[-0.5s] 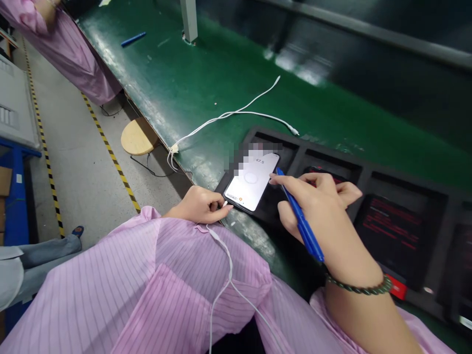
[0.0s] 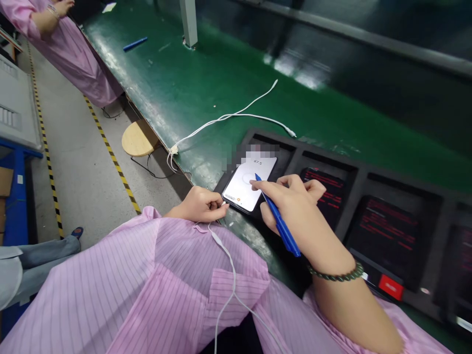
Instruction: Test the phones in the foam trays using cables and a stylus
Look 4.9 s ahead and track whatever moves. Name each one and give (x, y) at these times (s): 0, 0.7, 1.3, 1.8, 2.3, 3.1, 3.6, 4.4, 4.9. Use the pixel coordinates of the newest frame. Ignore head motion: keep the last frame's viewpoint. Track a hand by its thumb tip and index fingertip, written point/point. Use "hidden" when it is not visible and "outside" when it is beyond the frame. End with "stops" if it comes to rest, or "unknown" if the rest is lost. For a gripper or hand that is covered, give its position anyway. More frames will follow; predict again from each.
blue stylus pen: (282, 223) (259, 228) (266, 240) (277, 241) (276, 220) (264, 242) (261, 232) (335, 210) (334, 184)
white earphone cable: (227, 252) (226, 251) (219, 254) (218, 258) (220, 256) (217, 254) (220, 255) (217, 275) (234, 285)
left hand: (227, 205)/(214, 212) (230, 209)/(215, 211) (230, 207)/(215, 209) (231, 206)/(217, 209) (228, 205)/(215, 210) (229, 206)/(214, 210) (223, 204)/(213, 212) (258, 241)/(243, 239) (282, 236)/(272, 242)

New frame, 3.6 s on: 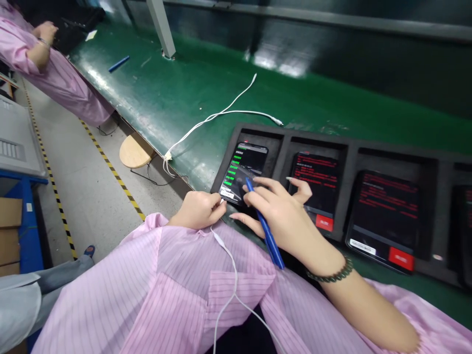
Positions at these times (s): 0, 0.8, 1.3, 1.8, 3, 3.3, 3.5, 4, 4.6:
blue stylus pen: (264, 224) (330, 190) (330, 166) (319, 165) (428, 261) outside outside hidden outside
white earphone cable: (228, 253) (226, 273) (247, 281) (252, 291) (255, 294) (280, 337) outside hidden outside
left hand: (224, 202)/(215, 211) (260, 233)/(247, 234) (286, 225)/(277, 232) (295, 226)/(277, 233) (271, 231)/(276, 230) (218, 150)/(223, 144) (248, 145)/(240, 130) (256, 162)/(246, 125) (256, 160)/(247, 124)
right hand: (237, 201)/(243, 202) (272, 175)/(290, 168) (293, 156)/(311, 152) (289, 154)/(304, 150) (338, 224)/(335, 219) (270, 331)/(244, 312) (311, 350)/(278, 330) outside outside

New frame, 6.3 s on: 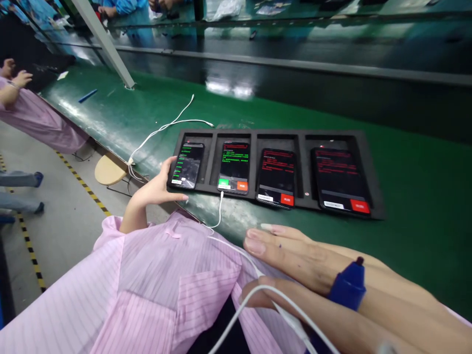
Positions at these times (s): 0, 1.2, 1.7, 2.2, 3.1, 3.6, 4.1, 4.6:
blue stylus pen: (341, 300) hidden hidden (281, 270) (322, 261) (327, 192) (289, 160) (290, 161)
white earphone cable: (280, 310) hidden hidden (252, 272) (276, 253) (260, 266) (260, 275) (260, 277)
left hand: (186, 194)/(175, 154) (186, 194)/(176, 155) (185, 188)/(176, 153) (200, 192)/(187, 155) (222, 188)/(212, 193) (223, 198)/(219, 211) (248, 201)/(246, 214) (254, 197)/(250, 209)

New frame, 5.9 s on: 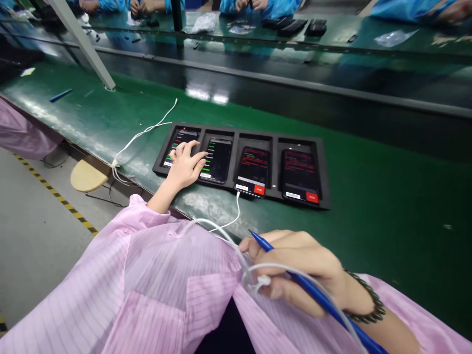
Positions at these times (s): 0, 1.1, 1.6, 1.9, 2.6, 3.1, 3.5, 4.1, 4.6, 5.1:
blue stylus pen: (313, 292) (332, 245) (350, 259) (358, 265) (357, 280) (345, 280) (327, 275) (285, 237) (268, 221) (272, 212)
white earphone cable: (245, 264) (281, 270) (289, 281) (292, 286) (272, 274) (271, 280) (268, 291) (266, 307) (271, 294) (262, 295)
left hand: (204, 160)/(206, 156) (202, 162)/(203, 161) (201, 162)/(204, 157) (210, 171)/(213, 164) (201, 168)/(203, 161) (201, 173)/(203, 165) (202, 176)/(205, 167) (242, 201)/(230, 206) (244, 200)/(236, 204) (243, 200)/(234, 205)
right hand: (272, 300)/(249, 292) (282, 287)/(255, 249) unknown

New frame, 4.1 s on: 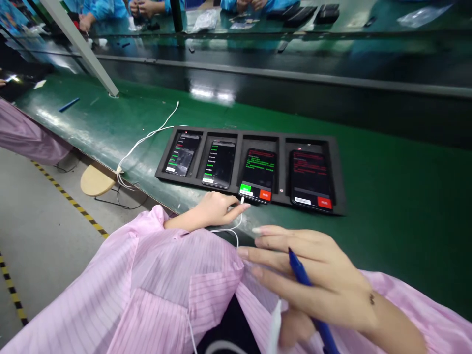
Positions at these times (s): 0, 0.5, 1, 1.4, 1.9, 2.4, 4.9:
blue stylus pen: (293, 248) (275, 228) (279, 218) (273, 207) (320, 223) (315, 213) (336, 231)
white earphone cable: (275, 320) (280, 305) (270, 306) (273, 304) (271, 309) (255, 324) hidden
left hand: (247, 206)/(235, 211) (249, 204)/(241, 209) (248, 204)/(239, 209) (245, 203)/(236, 209) (249, 272)/(269, 285) (254, 318)/(244, 308) unknown

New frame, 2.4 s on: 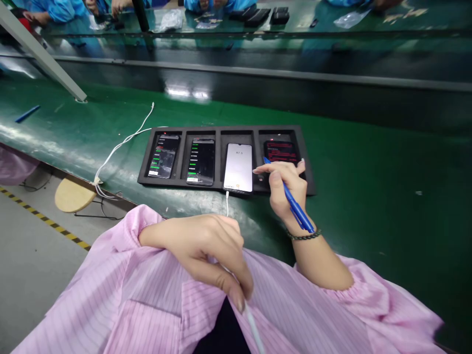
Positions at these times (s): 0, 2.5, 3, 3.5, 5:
blue stylus pen: (290, 198) (308, 211) (310, 207) (299, 210) (268, 203)
white earphone cable: (249, 315) hidden hidden (217, 217) (219, 217)
right hand: (272, 172)/(255, 176) (254, 192)/(255, 200) (256, 191)/(259, 200) (270, 177)/(253, 179) (246, 181)/(239, 175)

